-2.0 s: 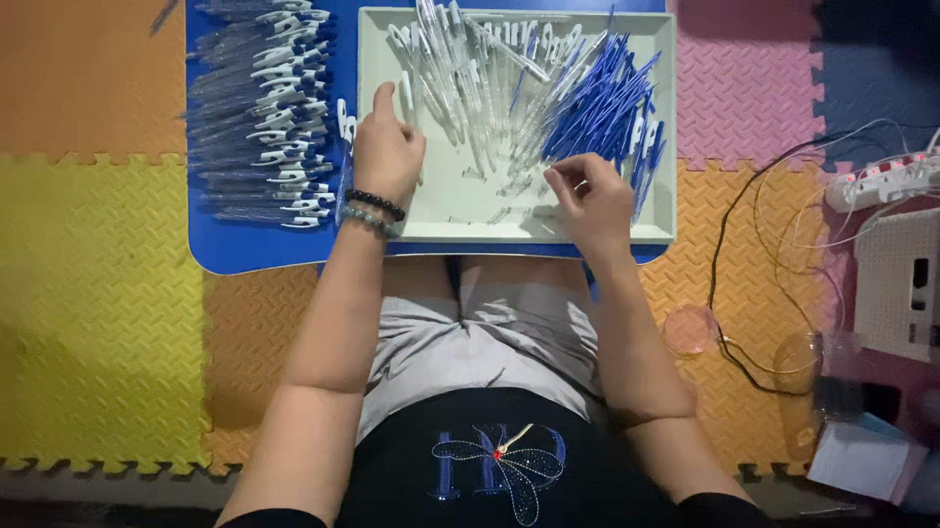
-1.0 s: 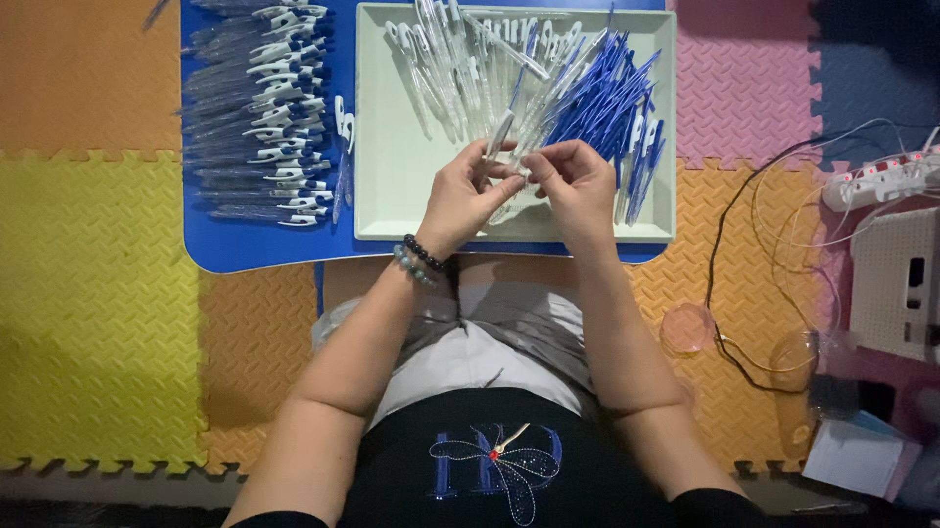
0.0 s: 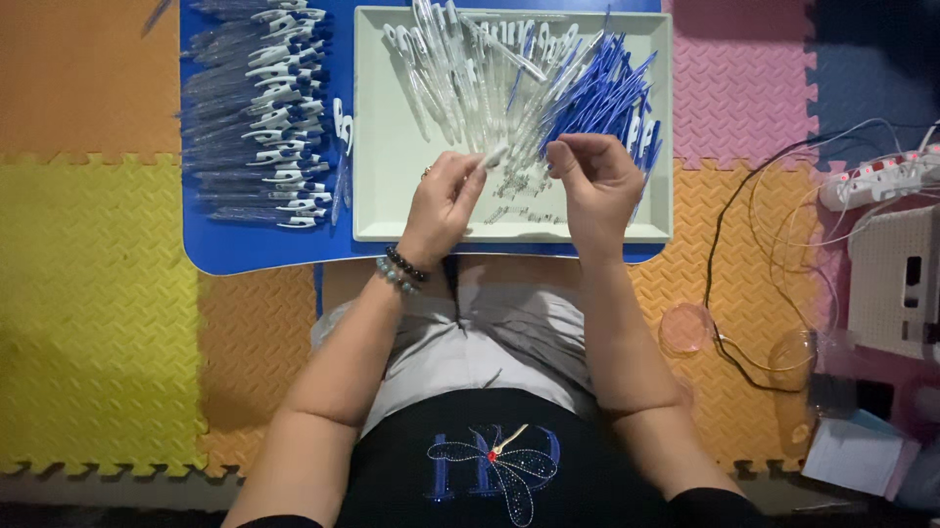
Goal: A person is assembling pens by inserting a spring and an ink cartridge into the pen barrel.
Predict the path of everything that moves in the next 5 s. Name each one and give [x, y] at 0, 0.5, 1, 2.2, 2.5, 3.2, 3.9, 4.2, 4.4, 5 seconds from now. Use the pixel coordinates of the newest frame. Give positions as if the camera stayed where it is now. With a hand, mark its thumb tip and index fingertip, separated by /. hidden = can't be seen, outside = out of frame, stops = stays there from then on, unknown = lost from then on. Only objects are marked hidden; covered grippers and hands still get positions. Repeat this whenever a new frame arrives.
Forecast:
clear pen barrel with white clip: [473, 170] [484, 187] [477, 185] [463, 168] [464, 168] [468, 167] [472, 172] stops
small metal spring: [549, 147] [523, 160] hidden hidden hidden hidden hidden hidden hidden hidden
blue ink cartridge: hidden hidden hidden hidden hidden [603, 128] [567, 149] [557, 160] [559, 160] [503, 159]
left hand: [483, 170]/[492, 158] [489, 188]/[502, 167] [477, 188]/[495, 163] [460, 175]/[473, 156] [460, 176]/[472, 156] [468, 176]/[476, 158] [472, 176]/[481, 157] stops
right hand: [550, 141]/[560, 140] [531, 160]/[539, 153] [572, 153]/[576, 150] [621, 181]/[631, 178] [618, 141]/[622, 137] [591, 135]/[605, 92] [578, 145]/[570, 146] [569, 155]/[566, 156] [562, 161]/[569, 155] [515, 158]/[508, 143]

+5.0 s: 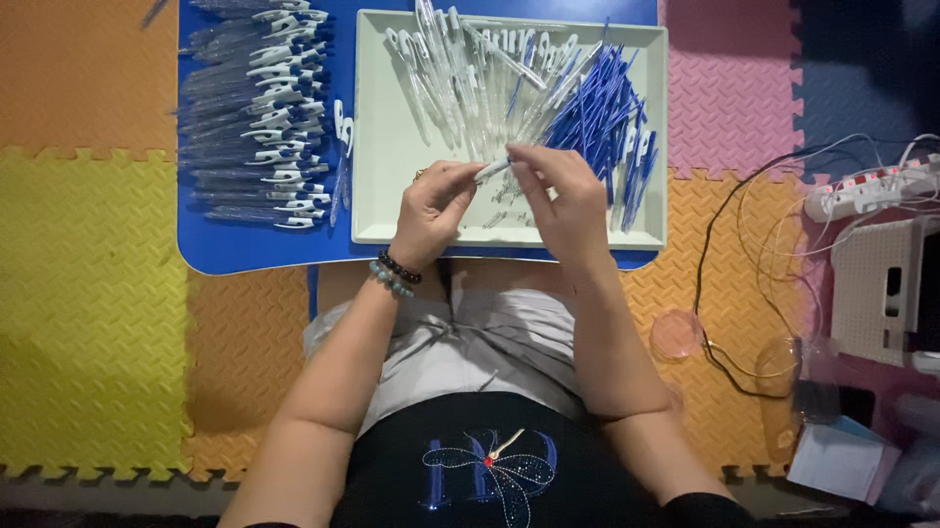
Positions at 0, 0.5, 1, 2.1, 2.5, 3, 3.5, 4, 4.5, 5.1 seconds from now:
blue pen plunger: hidden [591, 194] [591, 194] [591, 194] [583, 208] [535, 169] [528, 174] [523, 167] [515, 170] [517, 162]
left hand: [474, 181]/[486, 163] [467, 177]/[478, 158] [466, 176]/[476, 156] [457, 182]/[462, 147] [466, 174]/[471, 150] [486, 189]/[493, 171] [487, 192]/[497, 175] [484, 188]/[493, 170] stops
right hand: [514, 164]/[508, 149] [496, 390]/[495, 350] [508, 404]/[495, 359] [600, 194]/[613, 192] [589, 182]/[594, 172] [554, 165]/[554, 164] [545, 162]/[557, 150] [534, 159]/[532, 148] [525, 157]/[531, 149] [522, 152]/[534, 146]

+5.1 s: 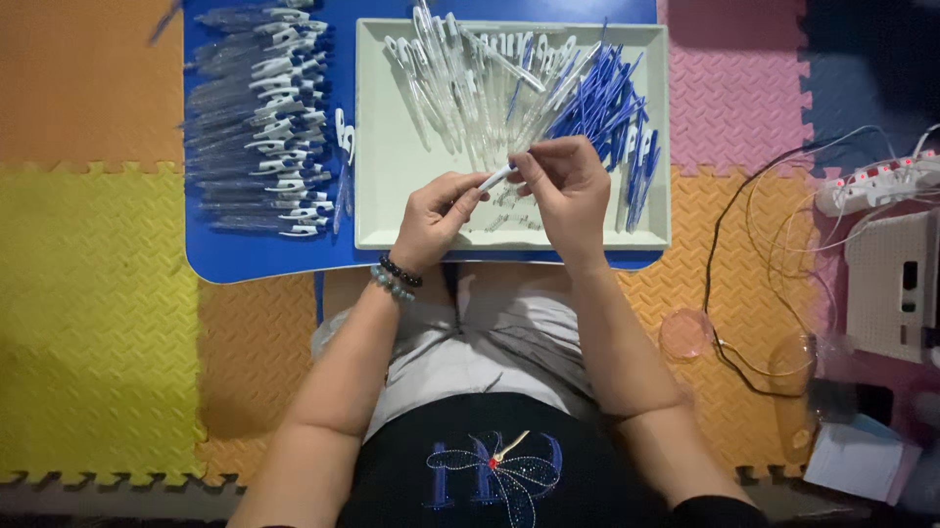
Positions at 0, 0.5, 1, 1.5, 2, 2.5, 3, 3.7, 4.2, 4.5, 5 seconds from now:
right hand: [521, 155]/[533, 149] [516, 162]/[518, 159] [519, 159]/[516, 157] [517, 157]/[517, 163] [519, 158]/[518, 158] [521, 161]/[519, 158] [520, 153]/[522, 155] [525, 157]/[523, 158] [526, 153]/[527, 155] [534, 149]/[530, 152] [534, 151]/[529, 141]

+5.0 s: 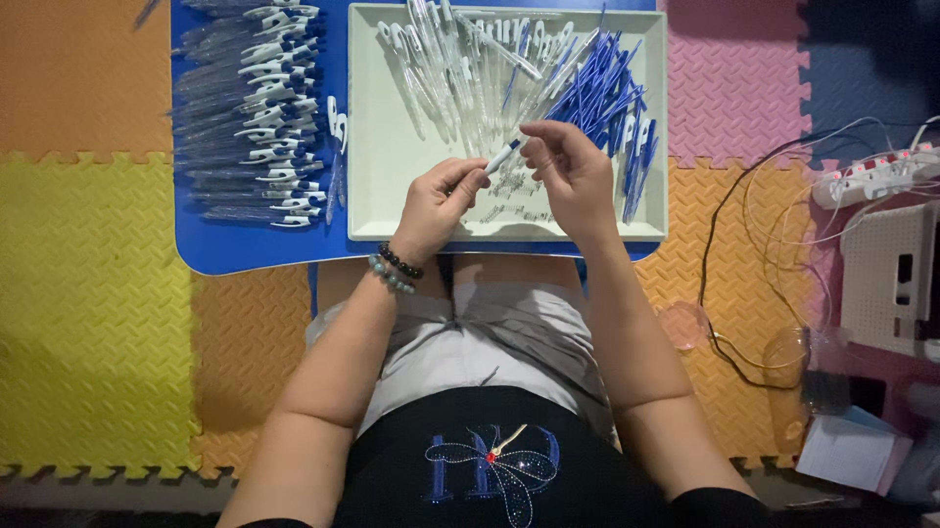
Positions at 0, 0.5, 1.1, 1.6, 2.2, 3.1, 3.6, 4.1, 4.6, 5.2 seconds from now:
clear pen barrel with white clip: [486, 170] [484, 172] [486, 175] [323, 140] [325, 146] [329, 154] stops
clear pen barrel with white clip: [405, 95] [405, 95] [405, 95] [405, 95] [405, 95] [402, 92] [479, 164] [490, 167] [502, 176] [502, 176]
left hand: [479, 170]/[487, 162] [477, 170]/[488, 162] [483, 174]/[494, 163] [324, 146]/[313, 119] [369, 140]/[358, 114] [426, 122]/[423, 101] [491, 179]/[492, 157] [497, 187]/[498, 164] [495, 197]/[505, 175] [494, 196]/[504, 176]
right hand: [530, 140]/[525, 129] [509, 156]/[508, 148] [533, 140]/[530, 128] [662, 123]/[666, 122] [594, 159]/[601, 155] [589, 189]/[588, 185] [558, 212]/[559, 209] [560, 202]/[560, 200] [579, 131]/[573, 133] [569, 129]/[566, 131]

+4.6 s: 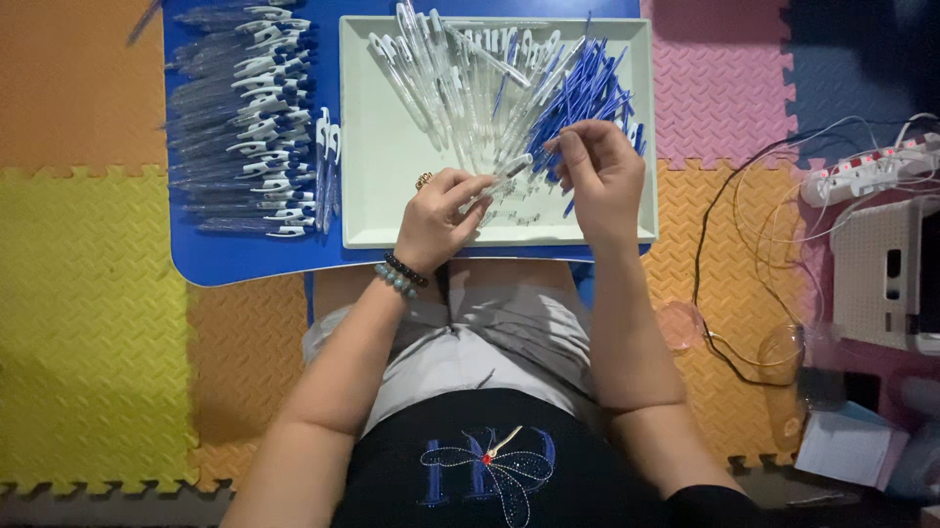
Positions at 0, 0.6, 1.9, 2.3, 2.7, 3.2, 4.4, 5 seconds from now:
clear pen barrel with white clip: [493, 180] [493, 181] [492, 175] [482, 176] [461, 178] [464, 177] [463, 176] [481, 176]
small metal spring: [549, 142] [538, 140] [528, 132] hidden hidden hidden hidden hidden
left hand: [487, 201]/[496, 180] [486, 200]/[495, 181] [488, 196]/[495, 173] [475, 194]/[481, 176] [476, 184]/[471, 173] [470, 177]/[470, 177] [470, 174]/[467, 174] [482, 187]/[483, 172]
right hand: [567, 135]/[562, 137] [557, 134]/[554, 135] [534, 140]/[531, 127] [545, 140]/[549, 118] [478, 183]/[480, 163] [484, 180]/[492, 152] [490, 170]/[492, 154] [524, 153]/[527, 144]

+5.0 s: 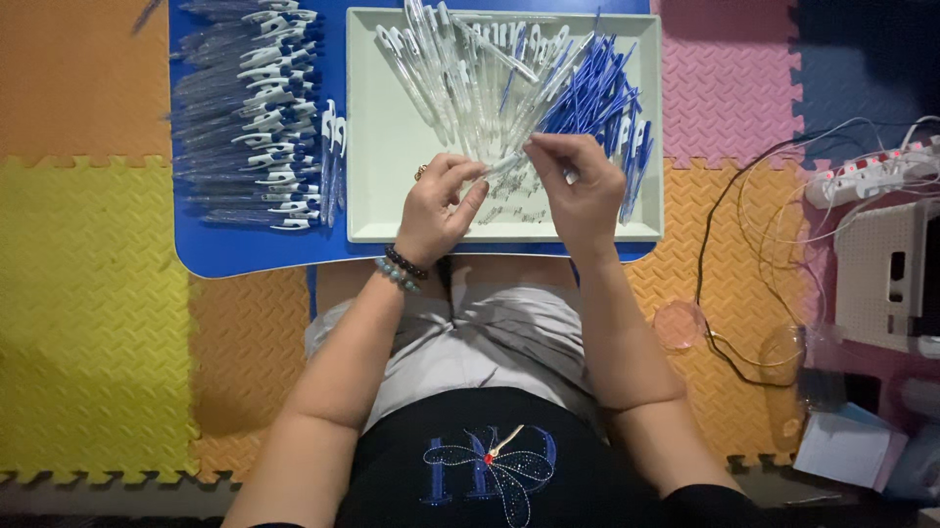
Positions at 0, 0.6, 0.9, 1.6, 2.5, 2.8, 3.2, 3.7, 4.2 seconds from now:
clear pen barrel with white clip: [488, 172] [488, 169] [474, 162] [470, 161] [484, 172] [488, 166] [473, 160] stops
blue ink cartridge: hidden hidden [602, 135] [575, 127] [560, 143] [524, 148] hidden hidden hidden
left hand: [488, 182]/[489, 168] [483, 180]/[488, 163] [468, 173]/[477, 152] [465, 169]/[478, 149] [478, 180]/[493, 160] [480, 180]/[492, 158] [469, 172]/[476, 150] stops
right hand: [531, 148]/[535, 139] [540, 151]/[533, 142] [598, 141]/[603, 133] [634, 131]/[633, 133] [600, 122]/[601, 112] [535, 141]/[537, 138] [585, 158]/[588, 150] [634, 177]/[638, 172] [565, 183]/[568, 175]

